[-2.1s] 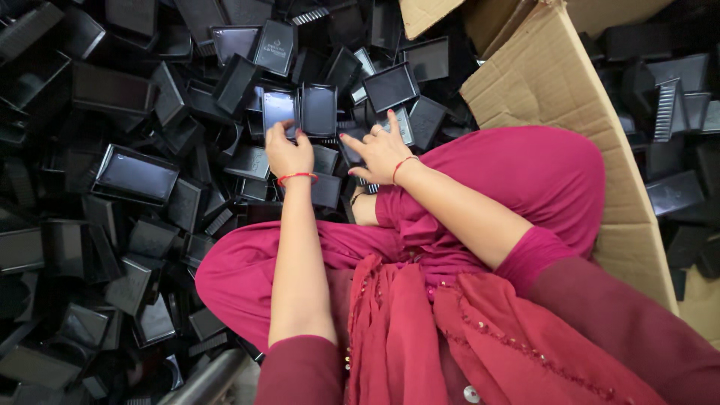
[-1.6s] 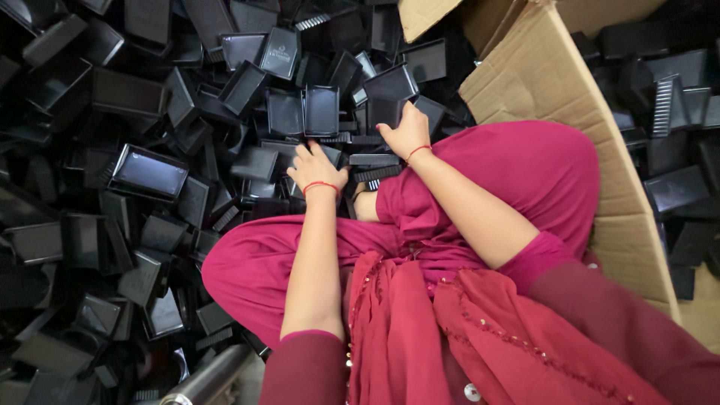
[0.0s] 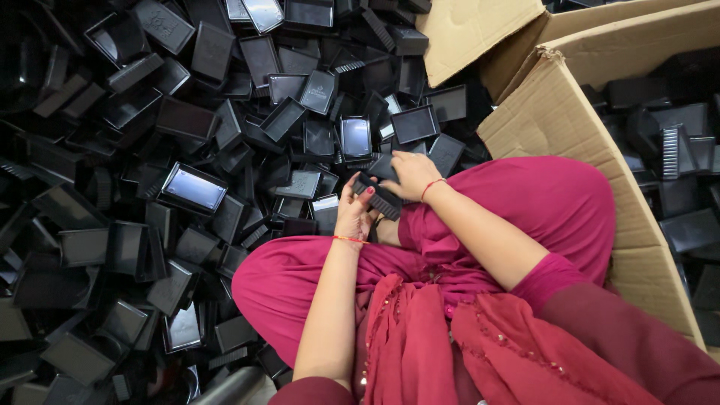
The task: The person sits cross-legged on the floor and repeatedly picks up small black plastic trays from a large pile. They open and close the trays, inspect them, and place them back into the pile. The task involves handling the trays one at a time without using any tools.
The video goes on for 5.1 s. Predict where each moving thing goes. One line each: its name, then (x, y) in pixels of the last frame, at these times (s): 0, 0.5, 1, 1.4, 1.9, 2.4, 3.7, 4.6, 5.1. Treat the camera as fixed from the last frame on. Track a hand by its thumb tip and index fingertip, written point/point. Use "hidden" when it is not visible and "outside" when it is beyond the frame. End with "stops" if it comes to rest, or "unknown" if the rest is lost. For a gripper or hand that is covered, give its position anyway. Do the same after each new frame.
black ribbed plastic tray: (377, 198) (370, 190) (367, 189) (360, 189) (363, 198) (356, 205) hidden hidden hidden
black plastic tray lid: (385, 168) (371, 182) (369, 180) (360, 180) (362, 191) (356, 210) hidden hidden hidden
black ribbed plastic tray: hidden hidden hidden hidden hidden hidden (340, 178) (342, 197) (359, 182)
black plastic tray lid: hidden hidden hidden hidden hidden hidden (359, 134) (359, 134) (375, 127)
left hand: (370, 192)/(359, 173) (358, 184)/(353, 173) (354, 185)/(356, 171) (354, 190)/(350, 170) (352, 188)/(348, 178) (313, 178)/(338, 187) (329, 183)/(322, 169) (307, 184)/(328, 176) (337, 171)/(330, 164)
right hand: (380, 180)/(392, 160) (383, 185)/(369, 168) (380, 195)/(366, 172) (378, 199)/(362, 177) (378, 214)/(362, 183) (369, 218)/(376, 207) (403, 167)/(413, 152) (370, 150)/(372, 140) (384, 126)/(388, 118)

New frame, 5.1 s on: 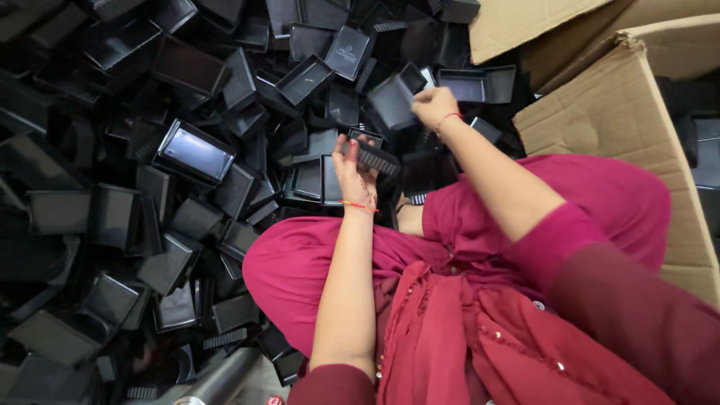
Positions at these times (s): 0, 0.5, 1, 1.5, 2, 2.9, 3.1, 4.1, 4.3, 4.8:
black ribbed plastic tray: (372, 158) (407, 162) (403, 175) (404, 175) (398, 171) (401, 160) (590, 61) hidden hidden hidden
black plastic tray lid: (396, 99) (419, 149) (412, 169) (410, 169) (402, 164) (402, 167) (593, 68) hidden hidden hidden
black ribbed plastic tray: hidden hidden hidden hidden hidden hidden (412, 165) (405, 172) (410, 179) (340, 172)
left hand: (351, 143)/(342, 134) (393, 165)/(386, 135) (401, 179)/(392, 143) (390, 177)/(382, 144) (395, 179)/(383, 145) (339, 153)/(359, 159) (325, 148)/(339, 151) (412, 175)/(385, 152) (376, 154)/(399, 145) (297, 170)/(313, 153)
right hand: (406, 98)/(410, 90) (416, 178)/(412, 144) (417, 189)/(409, 159) (417, 185)/(406, 159) (413, 189)/(400, 163) (421, 173)/(429, 175) (594, 90)/(560, 80) (406, 195)/(400, 180) (414, 178)/(402, 186) (339, 122)/(328, 93)

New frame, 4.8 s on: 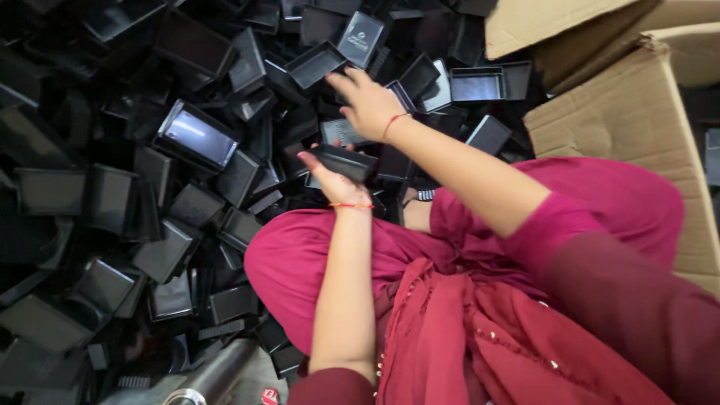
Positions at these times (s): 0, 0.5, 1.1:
black ribbed plastic tray: (343, 163) (383, 152) (416, 185)
black plastic tray lid: hidden (421, 86) (425, 156)
left hand: (300, 158)/(316, 142) (370, 134)/(352, 128) (412, 181)/(408, 136)
right hand: (345, 111)/(335, 80) (425, 104)/(425, 92) (428, 180)/(436, 146)

